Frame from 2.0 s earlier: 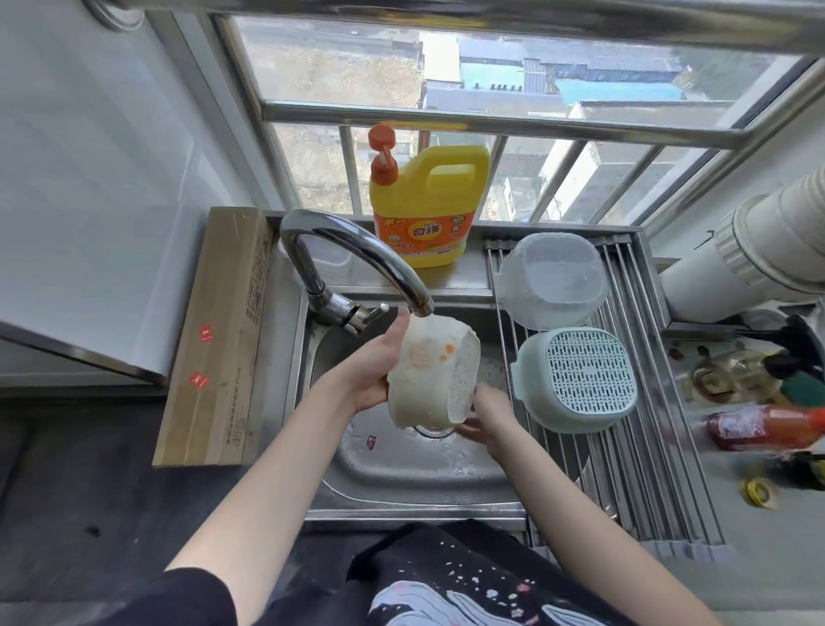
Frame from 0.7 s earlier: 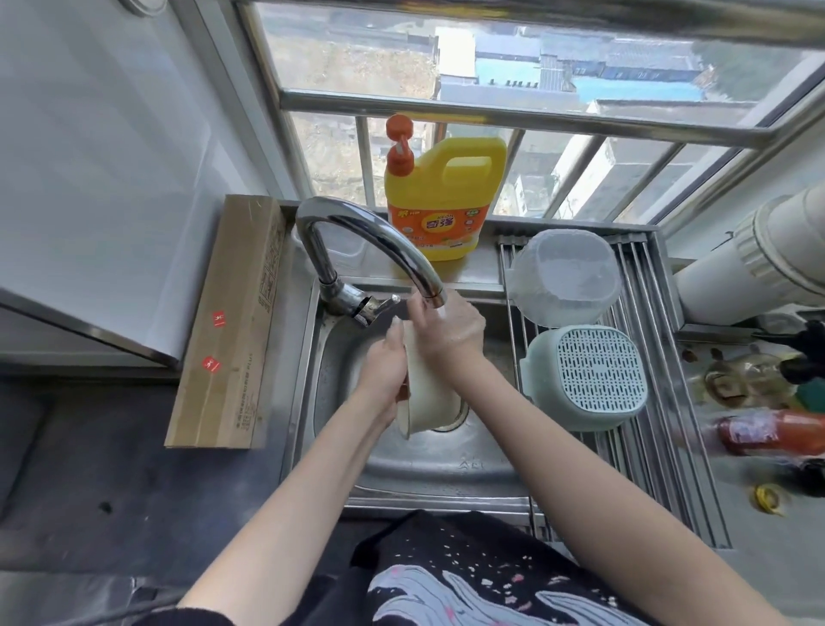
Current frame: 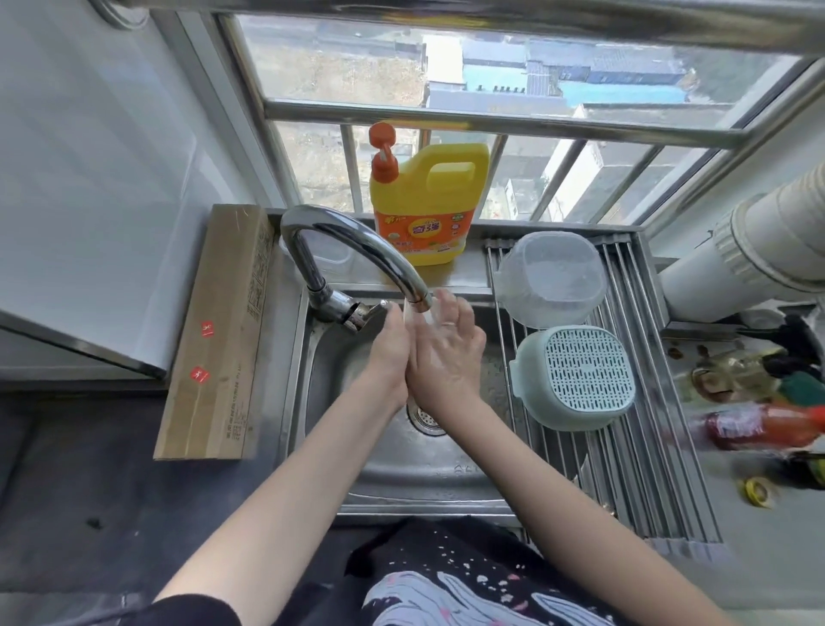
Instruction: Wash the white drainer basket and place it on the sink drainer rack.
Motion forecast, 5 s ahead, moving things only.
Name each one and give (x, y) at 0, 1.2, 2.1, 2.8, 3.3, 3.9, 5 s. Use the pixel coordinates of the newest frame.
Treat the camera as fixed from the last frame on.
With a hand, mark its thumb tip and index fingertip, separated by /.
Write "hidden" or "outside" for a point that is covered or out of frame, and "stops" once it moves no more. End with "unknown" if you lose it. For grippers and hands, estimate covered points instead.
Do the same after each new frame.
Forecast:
white drainer basket: (423, 355) (394, 380) (411, 336) (450, 335) (424, 367) (437, 383) (437, 341)
left hand: (398, 304)/(439, 314) (428, 311)/(406, 339) (364, 331)/(370, 319) (405, 310)/(437, 310) (406, 306)/(429, 327) (427, 307)/(450, 329) (418, 288)/(440, 296)
right hand: (407, 326)/(412, 305) (402, 312)/(393, 322) (473, 305)/(440, 307) (466, 375)/(465, 370) (424, 317)/(411, 303) (452, 318)/(432, 332) (471, 345)/(451, 358)

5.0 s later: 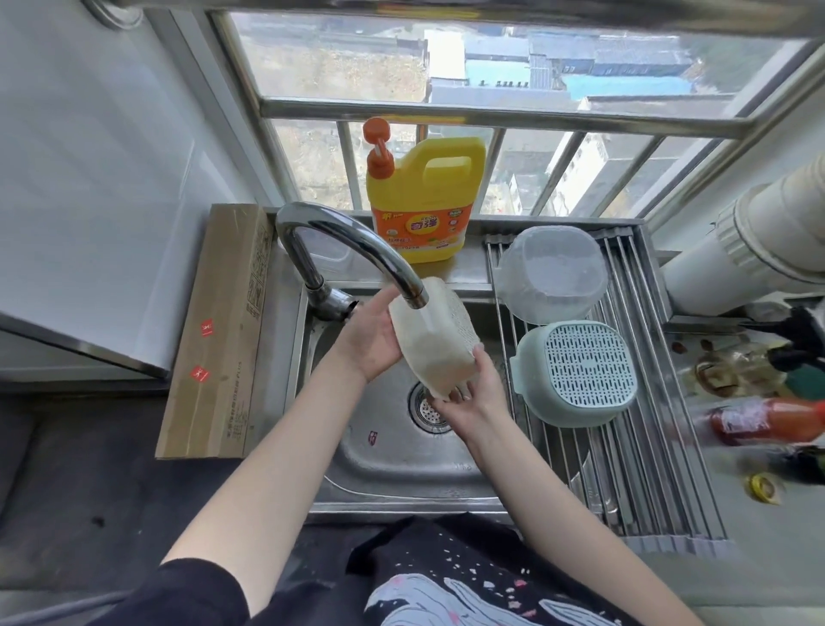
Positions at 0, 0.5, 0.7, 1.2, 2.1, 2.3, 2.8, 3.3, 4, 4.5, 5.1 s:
white drainer basket: (436, 337) (435, 346) (433, 345) (441, 332) (443, 389) (439, 385) (421, 381) (416, 393) (437, 379) (419, 409) (426, 406)
chrome faucet lever: (372, 307) (372, 307) (372, 307) (372, 307) (372, 307) (372, 307) (361, 298) (356, 302) stops
left hand: (415, 284)/(437, 292) (391, 284)/(405, 309) (391, 289)/(398, 291) (392, 290)/(402, 309) (374, 381)/(368, 386) (362, 293)/(401, 311) (354, 280)/(345, 268) (355, 276)/(336, 273) (349, 278)/(357, 272) (351, 276)/(361, 273) (356, 278)/(371, 278)
right hand: (470, 341)/(451, 354) (477, 337)/(453, 361) (473, 327)/(452, 353) (502, 327)/(452, 340) (482, 334)/(471, 365) (434, 358)/(447, 372) (420, 394)/(429, 376) (419, 373)/(430, 384) (478, 387)/(453, 388) (412, 441)/(417, 418) (421, 404)/(430, 375)

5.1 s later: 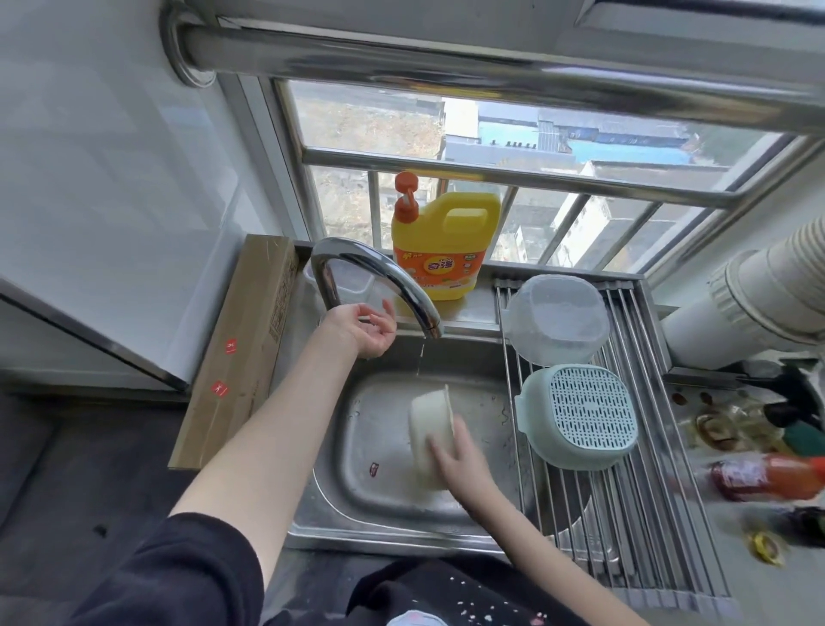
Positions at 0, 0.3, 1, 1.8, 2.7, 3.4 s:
white drainer basket: (433, 436) (431, 425) (421, 454) (546, 506) (599, 537) (593, 540)
left hand: (374, 309)/(389, 310) (375, 340)/(375, 373) (410, 401)/(380, 428) (521, 481)/(501, 476) (575, 521)/(537, 511) (589, 530)/(530, 413)
right hand: (428, 434)/(437, 407) (483, 428)/(449, 429) (451, 432)/(453, 465) (577, 481)/(589, 478) (642, 498)/(638, 478) (600, 439)/(627, 418)

